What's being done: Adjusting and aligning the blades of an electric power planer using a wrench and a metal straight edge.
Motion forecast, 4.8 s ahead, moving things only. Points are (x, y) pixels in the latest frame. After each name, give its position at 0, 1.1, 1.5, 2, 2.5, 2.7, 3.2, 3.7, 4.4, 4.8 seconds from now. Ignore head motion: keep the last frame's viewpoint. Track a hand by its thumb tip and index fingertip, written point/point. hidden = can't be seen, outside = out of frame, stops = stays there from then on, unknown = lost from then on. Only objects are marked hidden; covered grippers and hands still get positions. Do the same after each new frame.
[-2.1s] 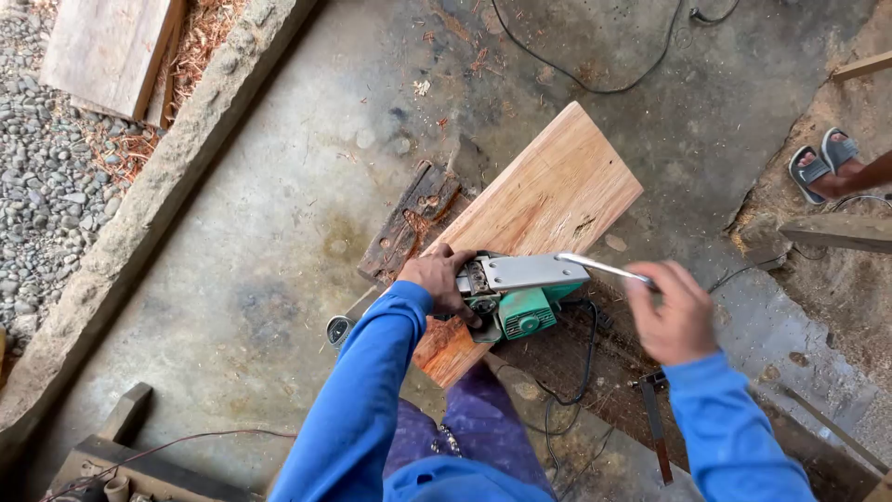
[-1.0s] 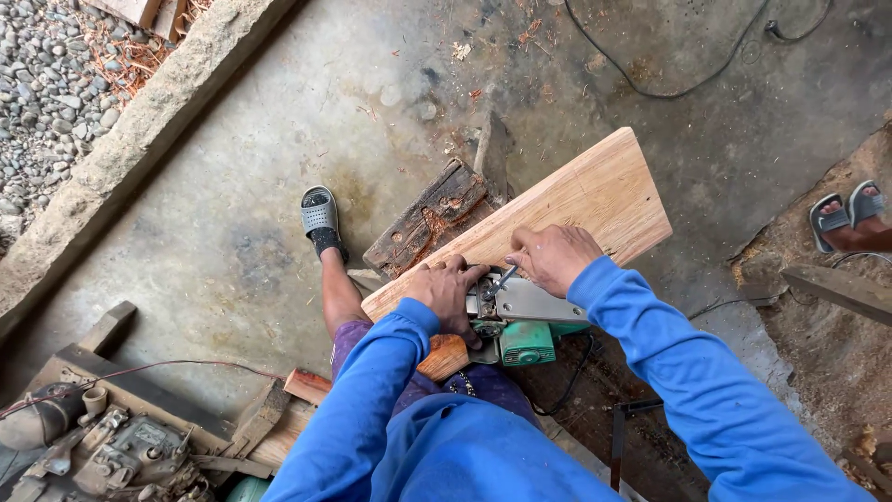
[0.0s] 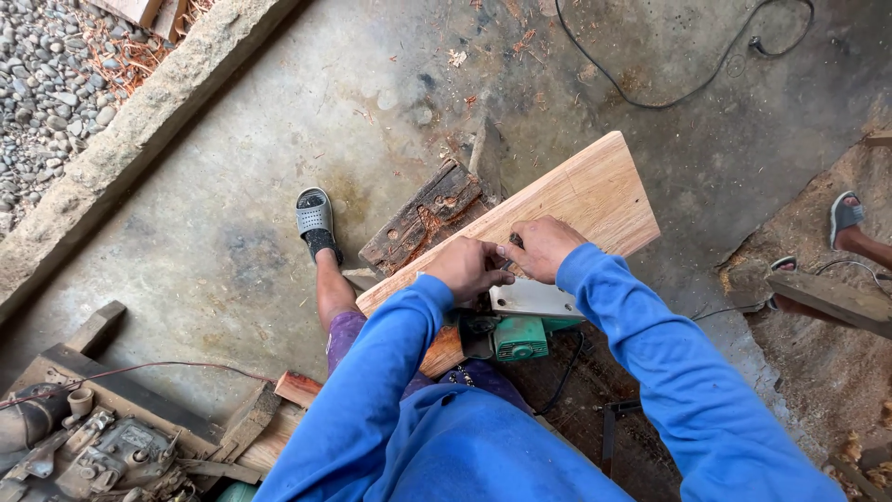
chrome socket wrench: (509, 255) (509, 260) (559, 260) (572, 281) (508, 274) (501, 271) (509, 265) (535, 257) (545, 266) (493, 247)
left hand: (511, 280)/(501, 264) (463, 339)/(480, 261) (460, 337)/(473, 266) (458, 335)/(480, 260) (460, 337)/(478, 263) (461, 336)/(479, 264) (463, 334)/(478, 264) (477, 348)/(479, 262) (471, 344)/(476, 262) (469, 345)/(477, 259)
right hand: (501, 248)/(523, 245) (516, 257)/(523, 247) (574, 235)/(578, 234) (584, 259)/(586, 253) (505, 281)/(509, 270) (492, 282)/(496, 268) (498, 273)/(507, 260) (526, 258)/(537, 247) (541, 261)/(550, 253) (490, 246)/(495, 237)

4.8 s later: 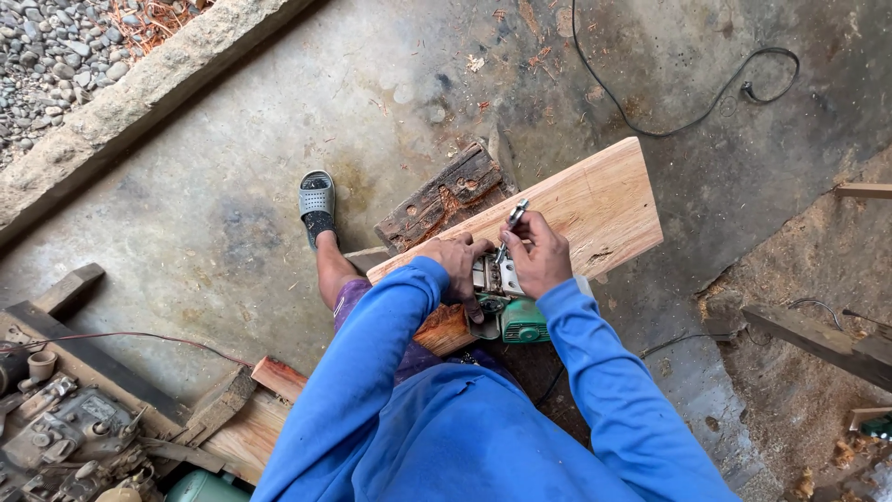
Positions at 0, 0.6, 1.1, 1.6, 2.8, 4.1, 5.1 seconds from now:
chrome socket wrench: (509, 231) (505, 221) (510, 221) (556, 241) (502, 244) (544, 345) (520, 338)
left hand: (477, 324)/(489, 245) (475, 322)/(489, 242) (476, 322)/(490, 244) (473, 319)/(492, 250) (479, 318)/(496, 242) (472, 310)/(499, 244) (480, 278)/(480, 240)
right hand: (507, 231)/(512, 223) (501, 221)/(510, 214) (504, 223)/(511, 215) (552, 237)/(559, 230) (495, 255)/(506, 244) (540, 350)/(546, 347) (515, 352)/(529, 341)

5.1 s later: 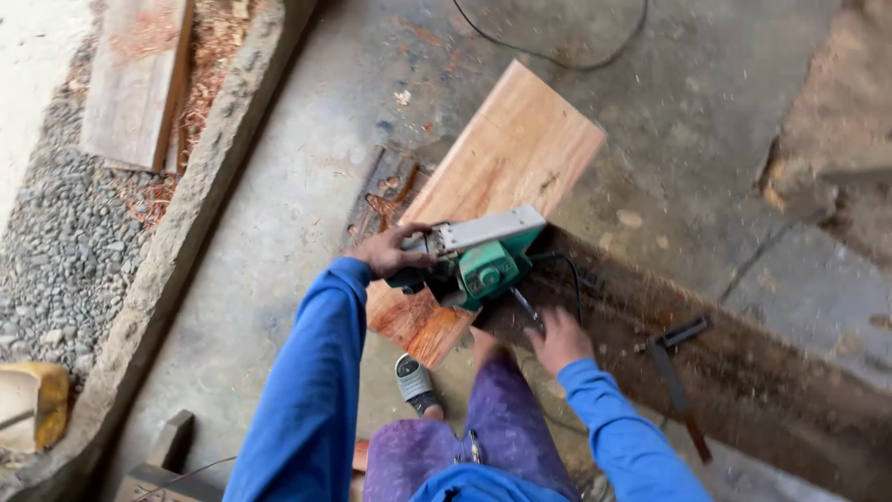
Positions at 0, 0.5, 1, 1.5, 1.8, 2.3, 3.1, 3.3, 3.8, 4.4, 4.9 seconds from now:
green electric power planer: (472, 255) (467, 246) (440, 234) (420, 227) (417, 224) (418, 226) (417, 226) (417, 224) (416, 226) (417, 226) (442, 220)
chrome socket wrench: (528, 308) (547, 288) (366, 154) (339, 153) (340, 155) (335, 147) (335, 156) (337, 150) (333, 150) (342, 153) (544, 247)
left hand: (430, 261)/(429, 232) (427, 257)/(424, 223) (408, 241)/(409, 214) (398, 234)/(399, 210) (394, 234)/(396, 209) (395, 235)/(397, 211) (392, 235)/(396, 211) (391, 235)/(395, 209) (391, 236)/(395, 213) (391, 237)/(397, 211) (404, 264)/(409, 205)
right hand: (528, 324)/(540, 308) (568, 310)/(569, 300) (407, 199)/(405, 192) (392, 197)/(390, 193) (392, 200)/(389, 197) (386, 196)/(384, 192) (389, 199)/(385, 195) (387, 196)/(384, 191) (385, 193)/(382, 190) (391, 197)/(388, 194) (573, 290)/(577, 286)

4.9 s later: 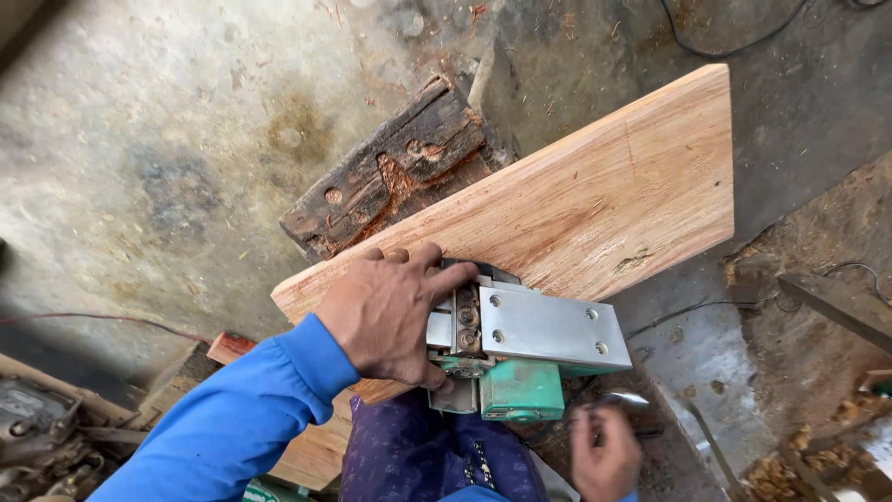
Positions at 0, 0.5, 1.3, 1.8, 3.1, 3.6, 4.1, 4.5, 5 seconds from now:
green electric power planer: (516, 349) (526, 357) (512, 354) (522, 357) (522, 343) (536, 326) stops
chrome socket wrench: (602, 404) hidden hidden hidden (567, 403) stops
metal try square with black handle: (599, 466) (599, 466) (599, 466) (599, 466) (704, 410) (579, 274) (566, 251) stops
left hand: (436, 396)/(468, 267) (447, 389)/(458, 270) (429, 389)/(459, 269) (433, 385)/(480, 267) (441, 374)/(500, 263) (453, 363)/(498, 244) (449, 346)/(508, 242) (447, 345)/(506, 238) (443, 347)/(506, 234)
right hand: (581, 413)/(588, 410) (538, 407)/(550, 389) (537, 399)/(545, 384) (545, 400)/(561, 394) (703, 432)/(703, 420) (584, 290)/(584, 270) (577, 268)/(577, 244) stops

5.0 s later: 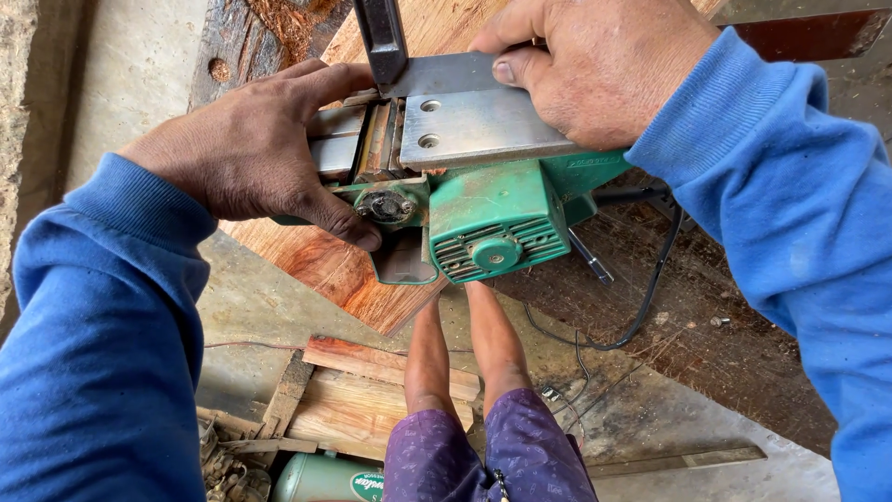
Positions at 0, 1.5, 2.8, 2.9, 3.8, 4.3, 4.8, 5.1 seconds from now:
green electric power planer: (477, 170) (470, 187) (474, 192) (475, 193) (478, 196) stops
metal try square with black handle: (485, 72) (494, 126) (468, 130) (469, 131) (472, 136) (497, 105) (505, 94) (496, 100)
left hand: (361, 243)/(379, 76) (364, 247)/(386, 74) (363, 243)/(408, 75) (361, 243)/(408, 78) (367, 259)/(419, 89) (370, 259)/(420, 90) (378, 264)/(387, 93) (373, 266)/(396, 87)
right hand: (498, 69)/(486, 43) (551, 115)/(520, 94) (525, 115)/(497, 102) (517, 117)/(498, 104) (525, 121)/(501, 116) (535, 103)/(513, 85) (528, 89)/(516, 65) (518, 101)/(502, 73)

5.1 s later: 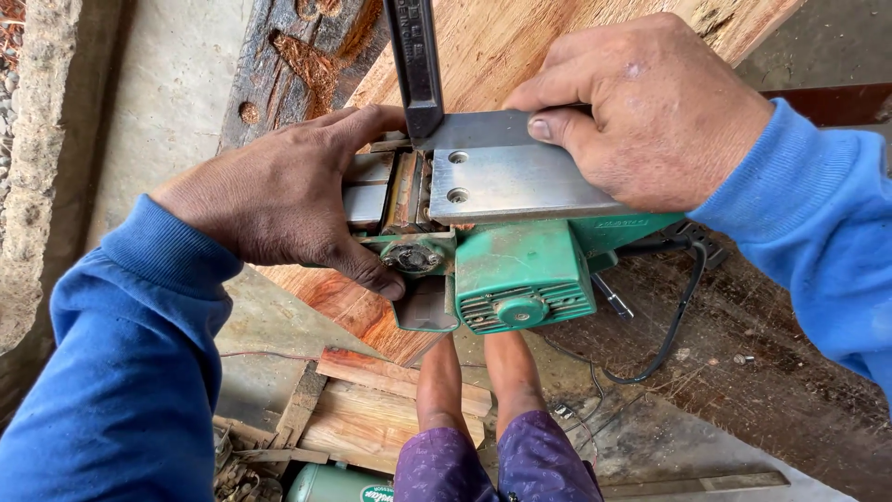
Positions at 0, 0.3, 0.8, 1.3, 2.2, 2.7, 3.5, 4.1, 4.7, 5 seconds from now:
green electric power planer: (502, 227) (506, 230) (507, 225) (509, 210) (400, 232) (485, 238) (428, 186) (424, 180) (431, 181) (440, 188)
metal try square with black handle: (516, 128) (511, 128) (515, 123) (545, 70) (494, 120) (537, 145) outside outside outside outside
left hand: (392, 295)/(417, 118) (382, 291)/(412, 118) (393, 289)/(405, 99) (396, 283)/(382, 112) (345, 228)/(349, 171) (406, 250)/(380, 185) (376, 212)/(361, 154) (382, 215)/(359, 147) (382, 214)/(362, 147) (382, 277)/(362, 118)
right hand: (538, 132)/(523, 105) (535, 136)/(523, 111) (548, 125)/(530, 97) (570, 72)/(561, 54) (702, 368)/(715, 355) (666, 151)/(689, 131) (393, 111)/(399, 95) (388, 120)/(400, 105) (423, 95)/(425, 86) outside

